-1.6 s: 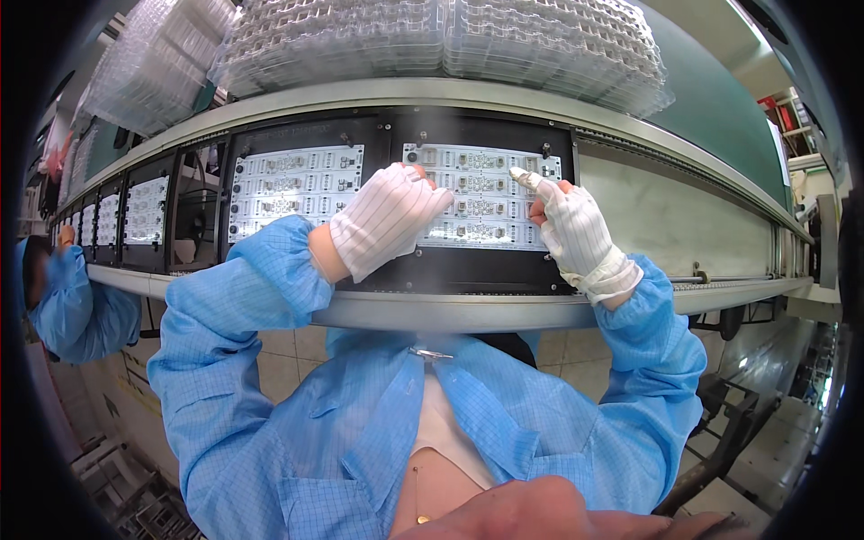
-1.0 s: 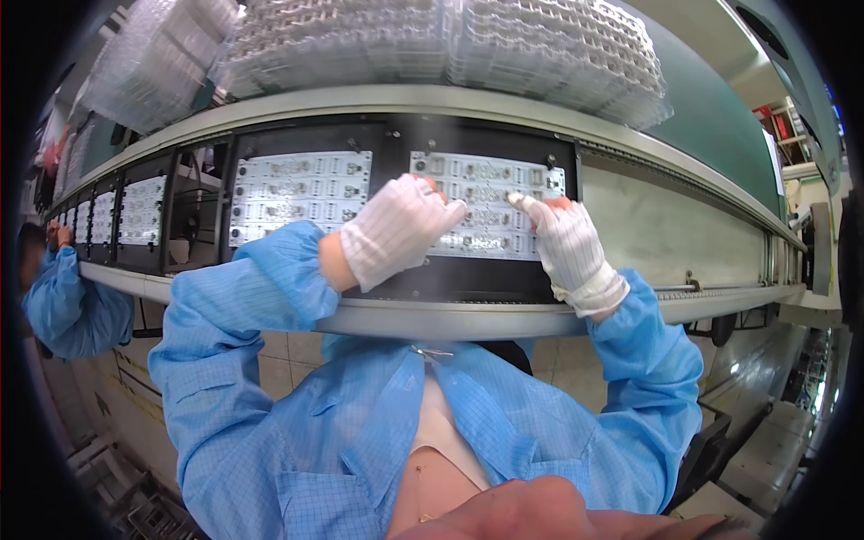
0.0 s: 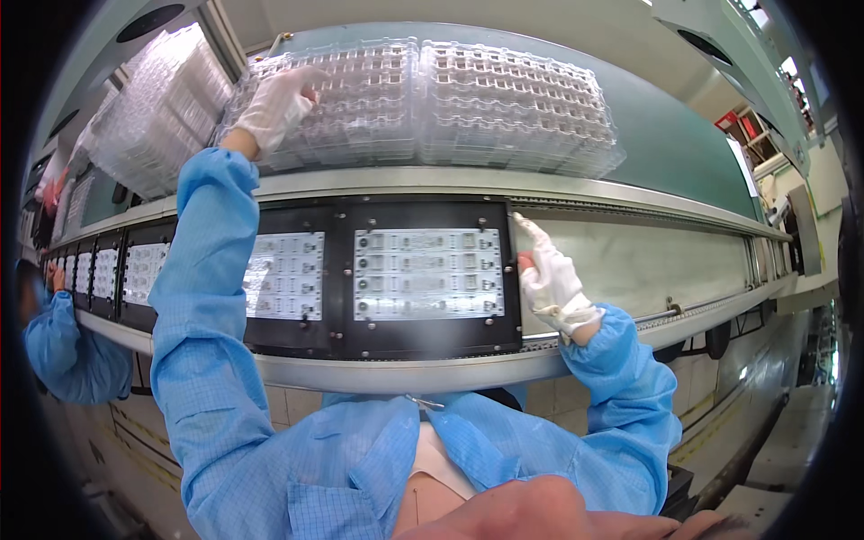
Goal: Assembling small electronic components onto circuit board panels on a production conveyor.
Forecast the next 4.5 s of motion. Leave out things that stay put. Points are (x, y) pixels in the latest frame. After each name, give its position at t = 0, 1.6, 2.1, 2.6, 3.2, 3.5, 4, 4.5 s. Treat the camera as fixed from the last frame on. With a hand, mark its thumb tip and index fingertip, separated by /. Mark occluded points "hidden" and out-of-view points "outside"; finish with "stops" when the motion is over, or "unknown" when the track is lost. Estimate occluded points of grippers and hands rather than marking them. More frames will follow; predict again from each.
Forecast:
left hand: (304, 97)/(323, 75) (378, 300)/(397, 285) (387, 302)/(403, 287) (377, 286)/(383, 266) (373, 278)/(380, 258) (384, 269)/(394, 253) (396, 257)/(418, 232) (417, 276)/(427, 258)
right hand: (534, 261)/(523, 215) (508, 255)/(487, 215) (500, 296)/(478, 248) (498, 299)/(462, 265) (498, 300)/(457, 270) (491, 307)/(462, 283) (501, 253)/(472, 229) (494, 258)/(471, 233)

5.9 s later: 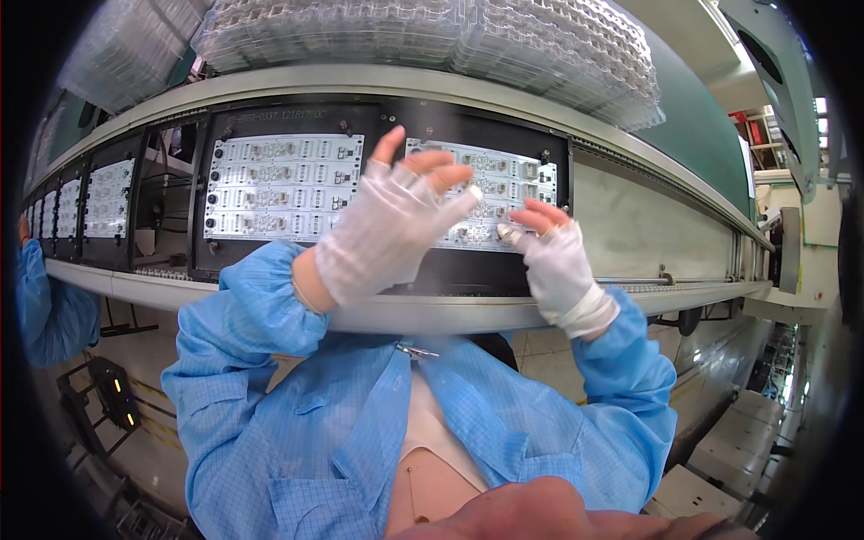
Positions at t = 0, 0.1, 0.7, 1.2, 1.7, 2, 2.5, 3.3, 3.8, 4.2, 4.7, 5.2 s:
black carrier pallet with white circuit board panel: (483, 198) (483, 198) (483, 198) (483, 198) (483, 198) (483, 198) (483, 198) (483, 198) (483, 198) (483, 198) (483, 198) (642, 246)
left hand: (430, 220)/(467, 200) (417, 196)/(459, 174) (395, 166)/(442, 150) (404, 170)/(445, 155) (396, 152)/(435, 134) (353, 139)/(387, 109) (364, 143)/(400, 118) (437, 197)/(428, 181) (426, 187)/(434, 183) (417, 188)/(419, 187) (455, 271)/(473, 244) (512, 273)/(527, 213)
right hand: (535, 250)/(511, 218) (566, 210)/(529, 176) (543, 111)/(512, 76) (543, 145)/(509, 110) (525, 143)/(506, 89) (435, 170)/(393, 137) (469, 84)/(438, 44) (542, 106)/(512, 54) (592, 202)/(612, 162) (581, 197)/(595, 162) (609, 270)/(617, 225) (644, 261)/(658, 229)

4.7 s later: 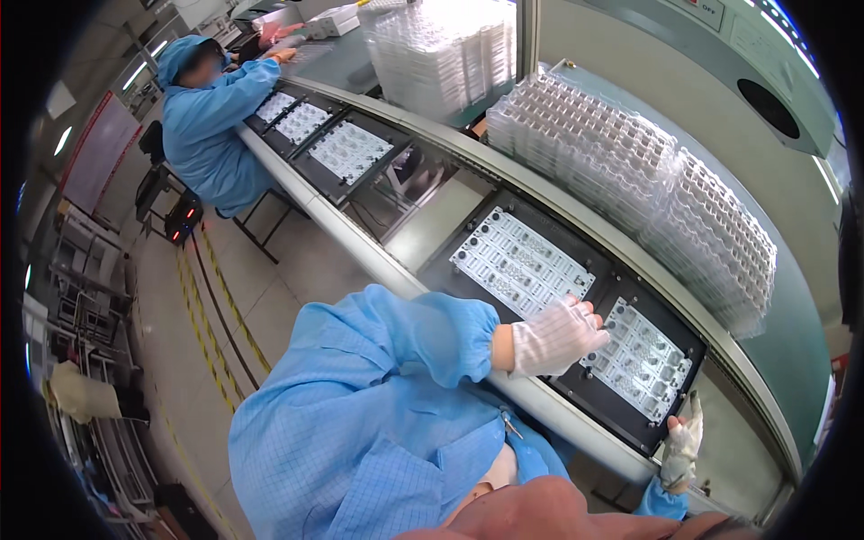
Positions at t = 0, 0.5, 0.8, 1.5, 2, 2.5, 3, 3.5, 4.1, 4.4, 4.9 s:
black carrier pallet with white circuit board panel: (639, 360) (687, 368) (710, 375) (765, 383) (771, 358) (783, 337) (785, 327) (790, 352) (759, 401) (728, 386) (725, 379)
left hand: (582, 346)/(603, 333) (609, 375)/(639, 338) (623, 386)/(649, 345) (716, 390)/(728, 372) (723, 378)/(737, 351) (735, 352)/(753, 329) (738, 336)/(752, 318) (738, 362)/(753, 333) (688, 421)/(700, 393) (653, 402)/(662, 381) (650, 399)/(645, 380)
right hand: (670, 416)/(690, 391) (697, 427)/(719, 409) (705, 432)/(735, 409) (755, 439)/(774, 425) (762, 409)/(780, 394) (778, 381)/(795, 367) (778, 367)/(795, 353) (776, 402)/(792, 390) (733, 469)/(752, 454) (715, 441)/(734, 423) (714, 434)/(732, 416)

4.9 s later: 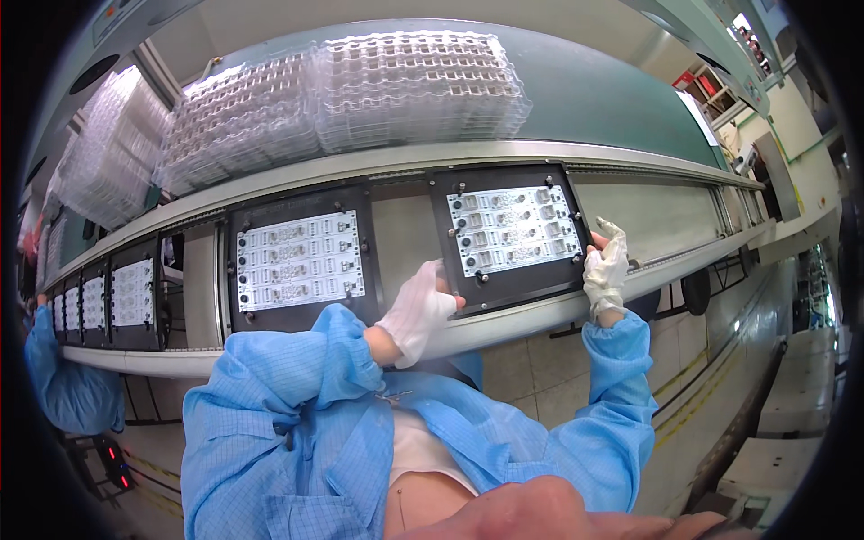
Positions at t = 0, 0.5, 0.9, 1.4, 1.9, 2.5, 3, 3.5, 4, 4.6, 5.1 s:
black carrier pallet with white circuit board panel: (514, 228) (510, 227) (524, 235) (587, 229) (527, 214) stops
small metal connector: hidden hidden hidden hidden hidden hidden hidden (328, 149) (363, 179) (358, 223) (358, 218)
left hand: (467, 297)/(452, 280) (454, 302)/(444, 274) (492, 304)/(473, 282) (334, 285)/(350, 257) (225, 128)/(230, 112) (234, 103)/(246, 81) (250, 232)/(261, 207) (271, 239)/(285, 223) (272, 232)/(290, 212) (280, 245)/(295, 226) (283, 240)/(296, 222)
right hand: (597, 250)/(601, 220) (592, 249)/(595, 218) (617, 249)/(621, 217) (655, 249)/(660, 223) (596, 169)/(595, 135) (406, 81)/(393, 52) (390, 56)/(380, 39) (363, 153)/(334, 114) (379, 188)/(373, 146) (385, 223)/(350, 182) (384, 220)/(345, 187)

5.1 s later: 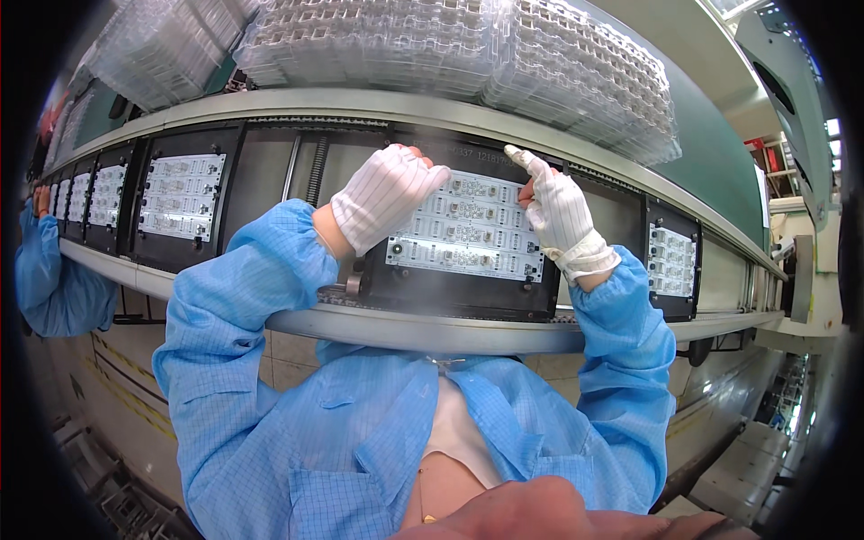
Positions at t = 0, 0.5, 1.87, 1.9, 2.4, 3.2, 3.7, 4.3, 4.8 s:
small metal connector: (521, 194) hidden (571, 216) stops
small metal connector: hidden hidden (609, 152) (607, 155) (577, 200) (545, 224) (556, 230) (571, 238) (571, 238)
left hand: (414, 186)/(441, 171) (427, 144)/(447, 132) (435, 210)/(461, 200) (434, 210)/(460, 201) (449, 207)/(474, 196) (442, 207)/(468, 197) (447, 207)/(472, 191) (284, 35)/(308, 7) (460, 222)/(487, 206)
right hand: (536, 203)/(512, 154) (554, 215)/(544, 160) (616, 161)/(622, 110) (613, 169)/(620, 118) (585, 214)/(581, 162) (555, 227)/(537, 178) (564, 242)/(545, 205) (656, 129)/(663, 91) (642, 121)/(636, 94)

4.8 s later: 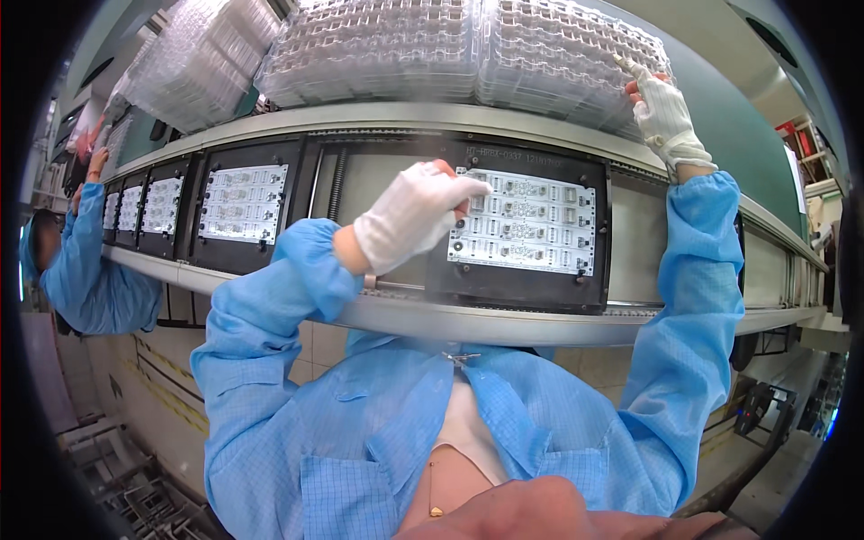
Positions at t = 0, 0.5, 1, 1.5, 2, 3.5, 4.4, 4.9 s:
small metal connector: hidden (620, 123) (605, 177) (563, 163) (552, 188) (535, 233) stops
left hand: (460, 208)/(483, 191) (472, 222)/(498, 210) (478, 226)/(501, 208) (422, 218)/(452, 191) (425, 232)/(447, 203) (369, 14)/(377, 2) (437, 237)/(459, 218) (430, 248)/(458, 228)
right hand: (639, 96)/(627, 70) (633, 129)/(627, 86) (603, 183)/(618, 155) (559, 174)/(573, 145) (554, 203)/(570, 154) (589, 218)/(569, 174) (627, 67)/(623, 54) (589, 154)/(585, 112)

